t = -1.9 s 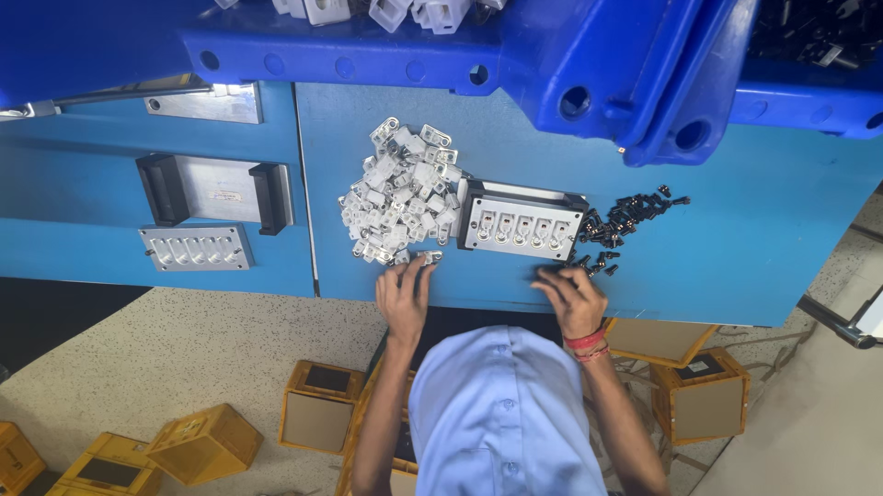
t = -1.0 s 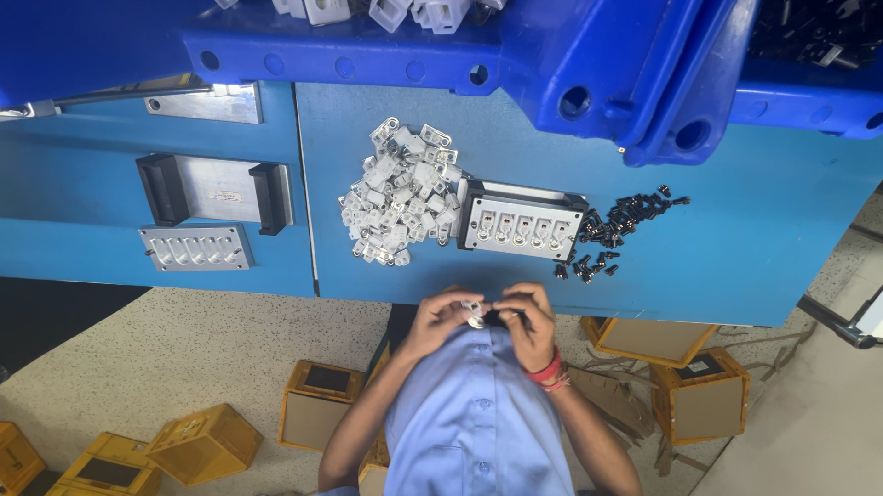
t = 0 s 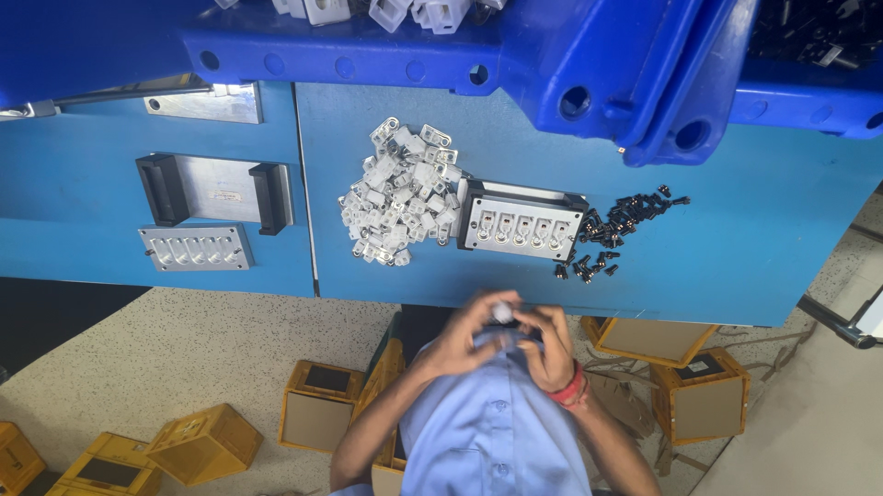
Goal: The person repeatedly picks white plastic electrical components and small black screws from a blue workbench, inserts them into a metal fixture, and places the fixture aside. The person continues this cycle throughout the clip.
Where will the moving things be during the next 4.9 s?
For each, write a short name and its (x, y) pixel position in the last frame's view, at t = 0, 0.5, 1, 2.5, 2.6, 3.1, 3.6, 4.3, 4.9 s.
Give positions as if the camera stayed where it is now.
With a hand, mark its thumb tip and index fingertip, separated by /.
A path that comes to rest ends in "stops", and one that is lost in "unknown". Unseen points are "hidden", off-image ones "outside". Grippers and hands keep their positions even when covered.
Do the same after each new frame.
five-slot metal fixture plate: (521, 229) (521, 237) (212, 225) (203, 200) stops
five-slot metal fixture plate: (196, 248) (196, 248) (196, 248) (529, 230) stops
white plastic component: (502, 313) (555, 331) (565, 320) (586, 279) (573, 257) (560, 234) stops
white plastic component: hidden hidden hidden hidden hidden hidden (437, 265) (484, 317) (482, 313)
thin black screwdriver: hidden hidden hidden hidden hidden (592, 291) hidden hidden (503, 322)
left hand: (512, 343)/(515, 295) (503, 256)/(505, 249) (185, 238)/(194, 215) (518, 262)/(549, 200) (519, 269)/(529, 198) (444, 233)/(439, 210) (452, 274)/(439, 253) (490, 321)/(493, 300) (486, 320)/(496, 302)
right hand: (515, 338)/(519, 316) (536, 343)/(559, 320) (547, 332)/(567, 307) (568, 292)/(591, 268) (555, 271)/(577, 245) (570, 276)/(577, 265) (555, 279)/(562, 268) (495, 318)/(499, 306) (503, 352)/(499, 339)

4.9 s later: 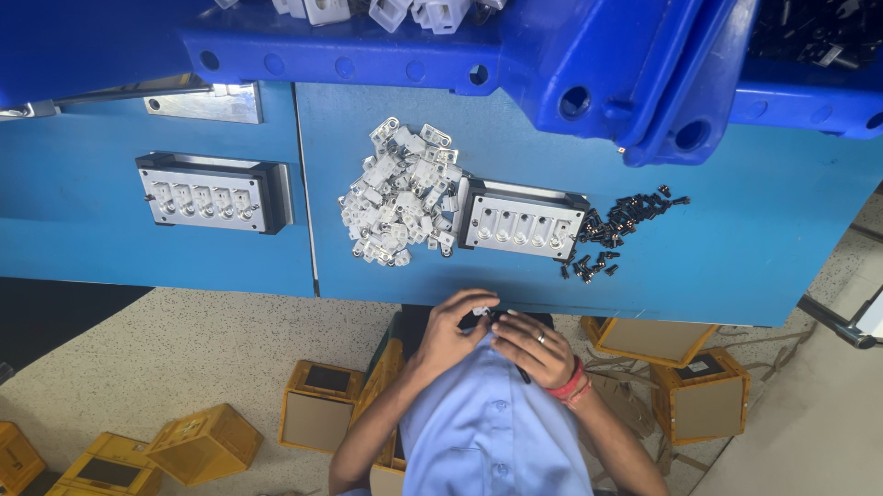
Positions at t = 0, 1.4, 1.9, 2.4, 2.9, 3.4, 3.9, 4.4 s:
white plastic component: (481, 311) (542, 230) stops
white plastic component: hidden (483, 302) (505, 316) (480, 309) (521, 316) (527, 226) stops
white plastic component: hidden (446, 240) (446, 240) (446, 240) (446, 240) (456, 268) (465, 296) (503, 312)
thin black screwdriver: (502, 321) hidden (531, 321) (498, 332) (531, 314) (560, 297) (587, 282) hidden
left hand: (485, 319)/(495, 301) (490, 312)/(484, 294) (503, 324)/(511, 300) (484, 316)/(493, 295) (512, 361)/(520, 305) (451, 249)/(452, 242) (463, 298)/(471, 284) (509, 321)/(513, 298)
right hand: (502, 351)/(498, 338) (558, 281)/(564, 272) (507, 323)/(517, 312) (508, 372)/(504, 358) (511, 325)/(526, 300) (518, 248)/(540, 217) (561, 278)/(582, 266) (528, 335)/(532, 321)

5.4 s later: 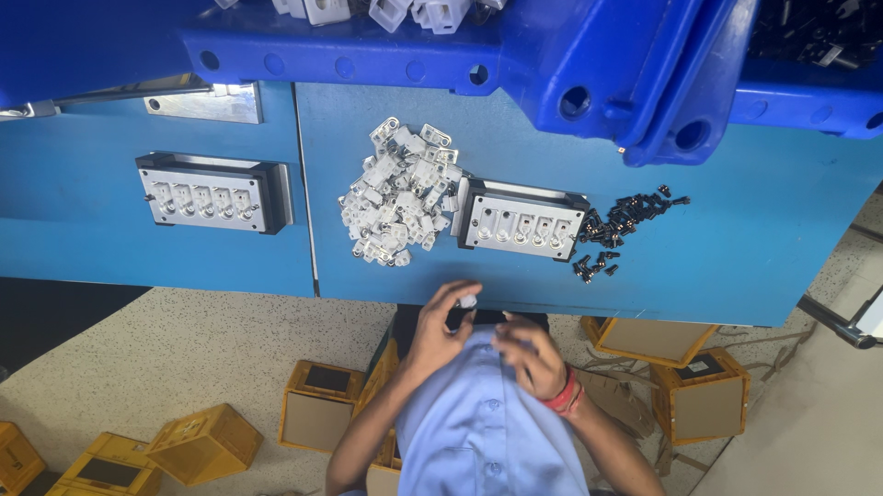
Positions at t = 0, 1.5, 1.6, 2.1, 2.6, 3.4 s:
white plastic component: (468, 300) (506, 224) stops
white plastic component: hidden (461, 292) (479, 299) (488, 314) (473, 315) (495, 312)
thin black screwdriver: hidden hidden (555, 346) (525, 339) (494, 332) (514, 328)
left hand: (475, 320)/(483, 288) (467, 302)/(470, 275) (480, 308)/(489, 282) (490, 319)/(498, 297) (481, 323)/(490, 295) (496, 320)/(510, 299)
right hand: (496, 352)/(493, 335) (563, 319)/(555, 306) (533, 341)/(536, 327) (527, 311)/(522, 299) (504, 368)/(499, 354) (523, 363)/(516, 347)

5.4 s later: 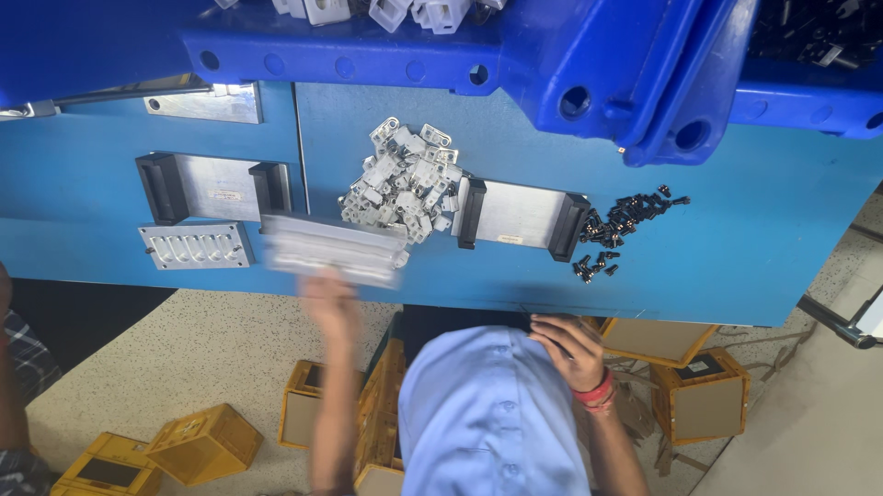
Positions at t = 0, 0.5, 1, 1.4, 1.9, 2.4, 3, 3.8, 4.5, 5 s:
five-slot metal fixture plate: (334, 251) (199, 205) stops
five-slot metal fixture plate: (196, 247) (196, 247) (284, 280) (511, 244) (524, 229) stops
white plastic component: hidden hidden hidden hidden hidden (415, 247) (475, 299) (492, 316) (496, 308) (565, 233)
thin black screwdriver: hidden hidden (584, 299) hidden hidden hidden (549, 329) (522, 323) (558, 279) (584, 248)
left hand: (340, 268)/(336, 272) (224, 245)/(197, 230) (317, 307)/(267, 258) (556, 282)/(548, 214) (458, 250)/(433, 226) (431, 257)/(418, 239) (491, 296)/(474, 288) (491, 322)/(501, 299) (505, 328)/(514, 298) (436, 246)/(442, 218)
right hand: (531, 337)/(535, 324) (465, 337)/(464, 324) (562, 287)/(577, 275) (575, 277)/(577, 268) (556, 285)/(563, 270) (560, 284)/(570, 274) (521, 334)/(526, 323) (494, 318)/(508, 307) (526, 353)/(525, 341) (563, 246)/(574, 230)

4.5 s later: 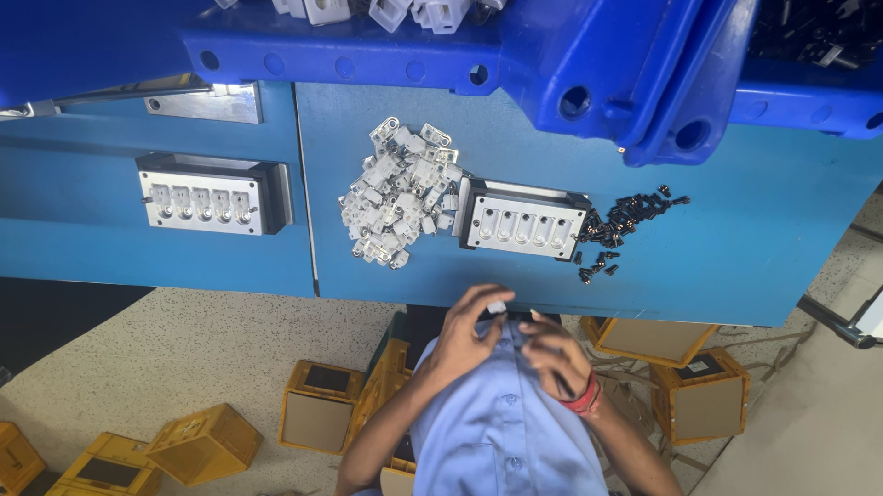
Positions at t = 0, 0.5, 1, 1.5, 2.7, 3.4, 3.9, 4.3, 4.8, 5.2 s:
white plastic component: (497, 306) (566, 232) stops
white plastic component: (444, 220) (447, 235) (450, 248) (508, 316) (547, 228) stops
white plastic component: hidden hidden hidden hidden hidden (490, 307) (508, 310) (483, 314) (482, 314) (524, 259)
thin black screwdriver: (559, 278) (585, 247) hidden hidden hidden (600, 296) (549, 339) hidden hidden hidden
left hand: (506, 326)/(515, 296) (437, 244)/(443, 216) (447, 257)/(445, 241) (500, 335)/(509, 306) (437, 248)/(424, 226) (490, 314)/(495, 297) (499, 322)/(513, 300) (484, 319)/(492, 297) (486, 325)/(494, 299) (427, 284)/(413, 266)
right hand: (527, 352)/(526, 339) (564, 244)/(575, 228) (573, 268)/(582, 258) (509, 328)/(518, 314) (536, 249)/(550, 224) (576, 286)/(599, 278) (522, 336)/(533, 327) (516, 326)/(513, 314) (509, 352)/(501, 343) (524, 270)/(531, 254)

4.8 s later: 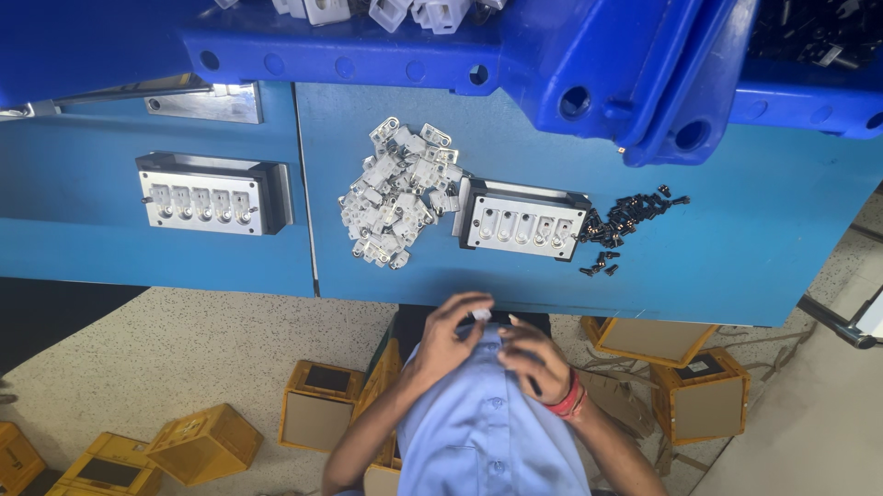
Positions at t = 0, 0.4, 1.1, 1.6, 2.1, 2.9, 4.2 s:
white plastic component: (481, 314) (524, 259) (525, 228) stops
white plastic component: (399, 258) (399, 258) (456, 285) hidden hidden (475, 322) (471, 315)
left hand: (486, 325)/(494, 299) (427, 284)/(413, 266) (461, 290)/(453, 282) (501, 336)/(509, 315) (485, 332)/(500, 311) (472, 321)/(476, 305) (478, 317)/(480, 302)
right hand: (508, 352)/(501, 343) (524, 270)/(531, 254) (579, 279)/(587, 271) (508, 334)/(521, 319) (496, 335)/(508, 320) (491, 300)/(492, 293) (507, 362)/(498, 349)

